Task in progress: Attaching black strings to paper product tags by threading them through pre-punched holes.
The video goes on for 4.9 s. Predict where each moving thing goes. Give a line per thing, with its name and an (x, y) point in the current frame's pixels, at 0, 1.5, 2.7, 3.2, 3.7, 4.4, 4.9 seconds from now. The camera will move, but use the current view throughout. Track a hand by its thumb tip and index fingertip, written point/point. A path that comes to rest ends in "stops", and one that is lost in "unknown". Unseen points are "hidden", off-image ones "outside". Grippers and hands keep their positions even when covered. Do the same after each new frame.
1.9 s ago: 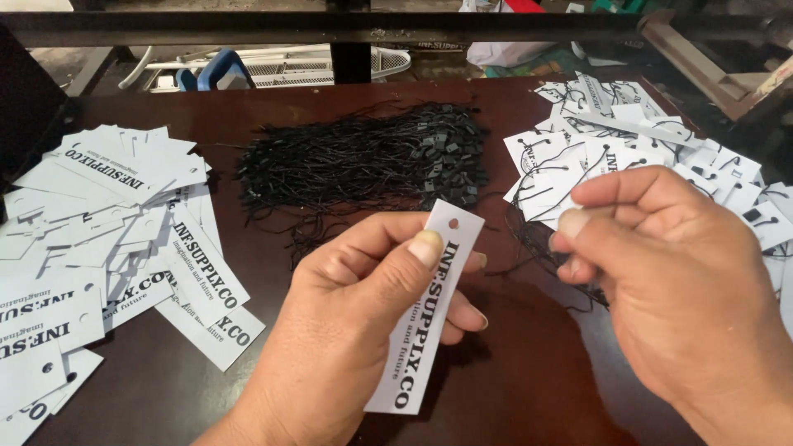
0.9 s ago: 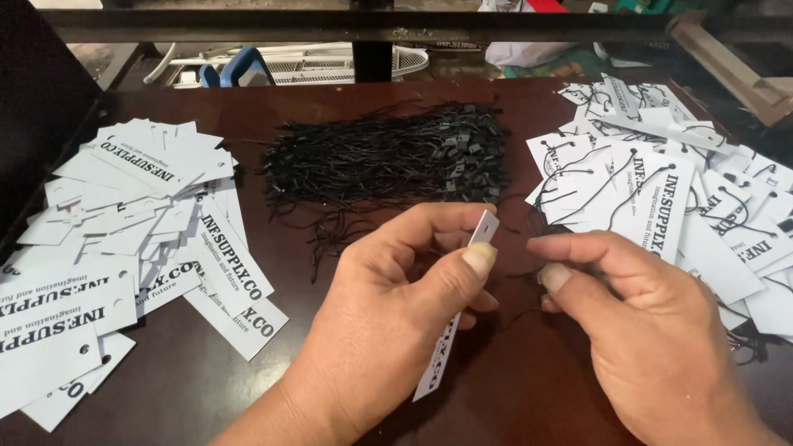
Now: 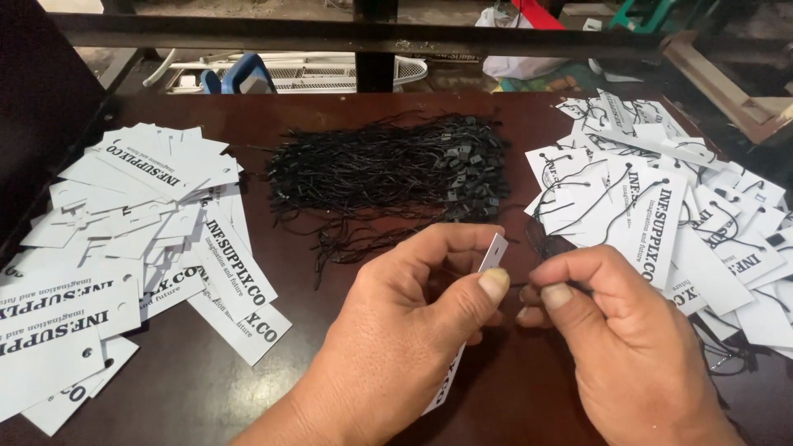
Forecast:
white printed paper tag: (468, 320) (464, 322) (452, 310) (475, 277) (454, 323) (475, 346) (472, 344)
black tag string: (522, 290) (526, 289) (502, 311) (509, 311) (510, 336) (516, 344) (514, 335)
left hand: (500, 278)/(508, 244) (497, 272)/(506, 245) (479, 248)/(496, 240) (492, 267)/(509, 246) (477, 245)/(499, 258) (496, 256)/(504, 275) (497, 258)/(508, 282)
right hand: (549, 286)/(535, 284) (545, 291)/(551, 283) (497, 245)/(511, 231) (511, 237)/(516, 222) (493, 244)/(499, 219) (505, 256)/(514, 230) (516, 260)/(521, 228)

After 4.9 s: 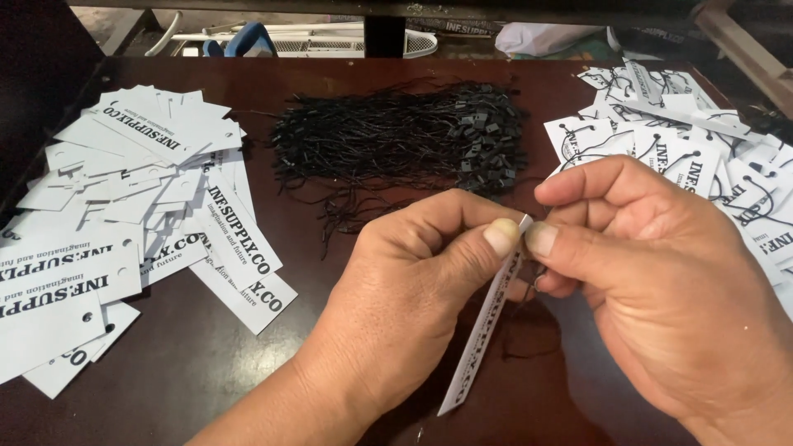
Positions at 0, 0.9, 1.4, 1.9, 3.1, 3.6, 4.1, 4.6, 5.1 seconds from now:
white printed paper tag: (487, 316) (516, 342) (508, 330) (587, 297) (618, 283) (620, 266) (675, 198) stops
black tag string: (529, 310) (540, 291) (523, 244) (507, 198) (507, 197) (533, 196) (629, 170) stops
left hand: (518, 224)/(529, 251) (514, 248)/(501, 265) (482, 226)/(467, 248) (399, 150)/(406, 176) (381, 173)/(367, 195) (397, 172)/(387, 191) (454, 207)/(458, 208) (377, 177)/(377, 157) (376, 181)/(378, 162)
right hand: (534, 231)/(540, 198) (531, 258)/(515, 203) (505, 297)/(492, 199) (590, 249)/(578, 219) (619, 242)/(636, 214) (628, 243)/(649, 203) (727, 169)/(750, 117) (600, 237)/(589, 197) (600, 240)/(588, 202)

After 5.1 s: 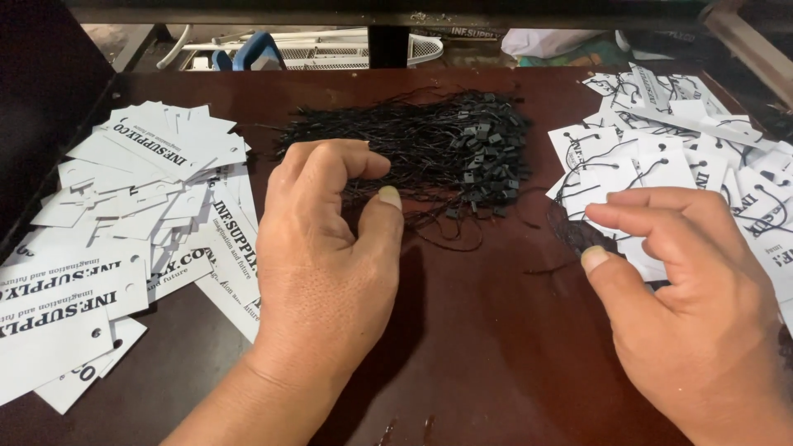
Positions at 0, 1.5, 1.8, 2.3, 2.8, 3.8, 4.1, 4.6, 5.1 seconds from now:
left hand: (378, 197)/(380, 178) (393, 268)/(393, 260) (407, 275)/(402, 274) (458, 265)/(467, 267) (424, 257)/(433, 260) (393, 239)/(405, 239) (374, 229)/(385, 221) (382, 240)/(397, 237) (394, 245)/(405, 250)
right hand: (606, 252)/(593, 214) (571, 275)/(560, 232) (554, 283)/(538, 240) (531, 253)/(519, 214) (521, 262)/(514, 217) (538, 251)/(538, 203) (563, 240)/(558, 197) (509, 271)/(506, 212) (504, 264)/(514, 198)

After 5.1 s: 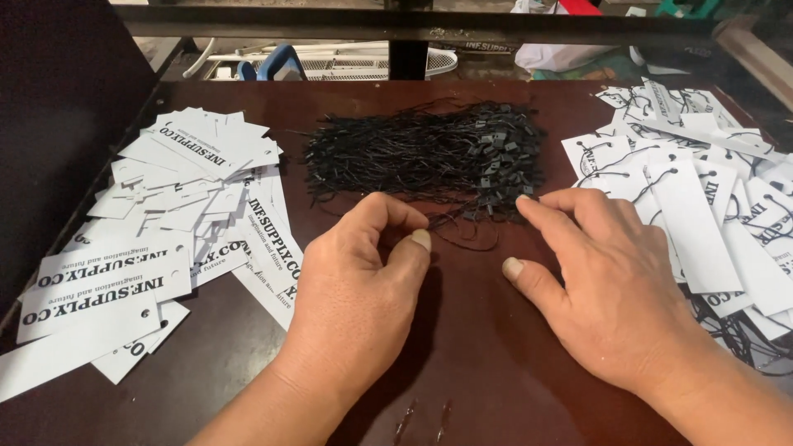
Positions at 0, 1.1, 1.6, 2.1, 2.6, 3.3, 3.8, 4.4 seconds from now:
black tag string: hidden (527, 223) (526, 222) (535, 226) (572, 215) (558, 219) (585, 210) (582, 211)
left hand: (417, 241)/(426, 246) (429, 251)/(434, 254) (450, 256)/(451, 250) (514, 233)/(507, 232) (423, 223)/(443, 214) (527, 243)/(537, 192) (457, 195)/(455, 202) (449, 185)/(456, 175)
right hand: (519, 264)/(529, 203) (529, 231)/(538, 242) (555, 223)/(560, 235) (568, 232)/(566, 218) (634, 202)/(613, 190) (595, 222)/(597, 207) (642, 201)/(645, 188) (663, 217)/(633, 200)

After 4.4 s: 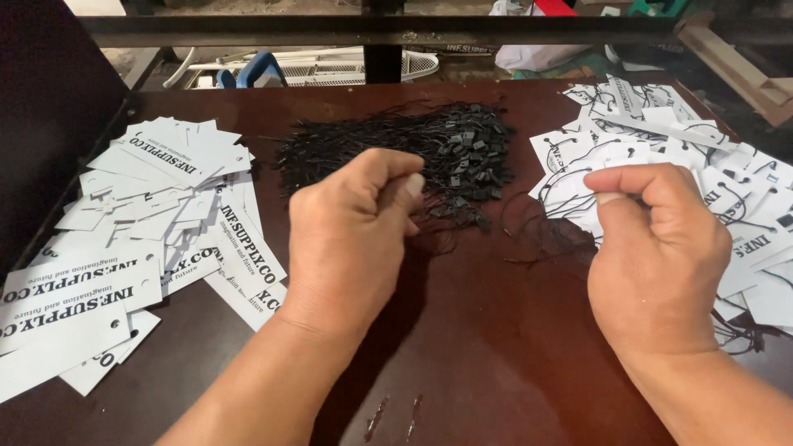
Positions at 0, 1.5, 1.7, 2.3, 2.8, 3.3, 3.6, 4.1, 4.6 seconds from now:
black tag string: (545, 202) (496, 242) stops
white printed paper tag: (159, 159) (159, 159) (159, 159) (177, 176) (192, 189) (208, 193) (210, 190) (184, 192) (181, 174)
left hand: (413, 181)/(420, 172) (241, 164)/(239, 131) (212, 162)/(182, 156) (200, 157)/(177, 178) (242, 192)/(221, 175) (186, 203)/(232, 169) (188, 202)/(228, 178) (180, 175)/(200, 175) (184, 146)/(185, 164)
right hand: (620, 204)/(591, 190) (514, 235)/(518, 249) (515, 235)/(518, 250) stops

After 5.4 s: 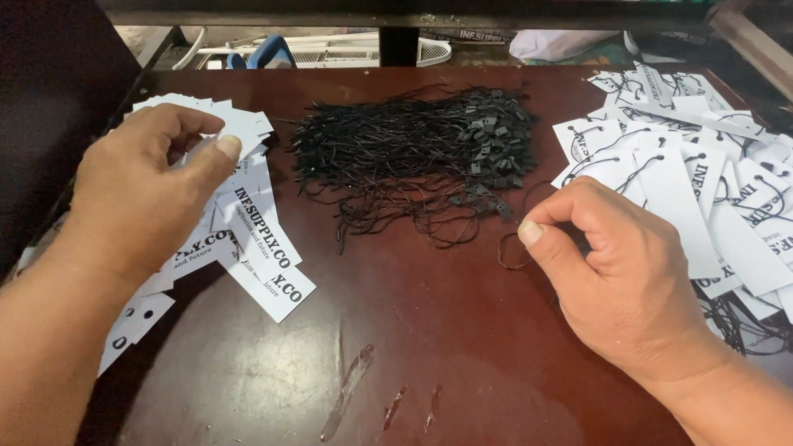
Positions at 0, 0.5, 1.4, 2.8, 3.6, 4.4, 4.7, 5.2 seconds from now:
black tag string: (513, 233) (514, 233) (519, 229) (553, 207) (551, 203) (500, 180) (503, 175) (624, 143)
white printed paper tag: hidden (227, 176) (343, 194) (524, 248) (560, 319) (590, 232) (600, 219) (656, 151)
left hand: (233, 149)/(219, 136) (254, 179)/(233, 168) (389, 180)/(367, 188) (502, 274)/(533, 215) (530, 223)/(516, 234) (379, 178)/(398, 199) (328, 202)/(343, 221) (428, 251)/(414, 257)
right hand: (537, 226)/(540, 243) (537, 226)/(539, 241) (537, 226)/(540, 243) (546, 221)/(560, 233) (547, 227)/(542, 239) (607, 189)/(627, 162) (633, 182)/(649, 168) (629, 187)/(719, 111)

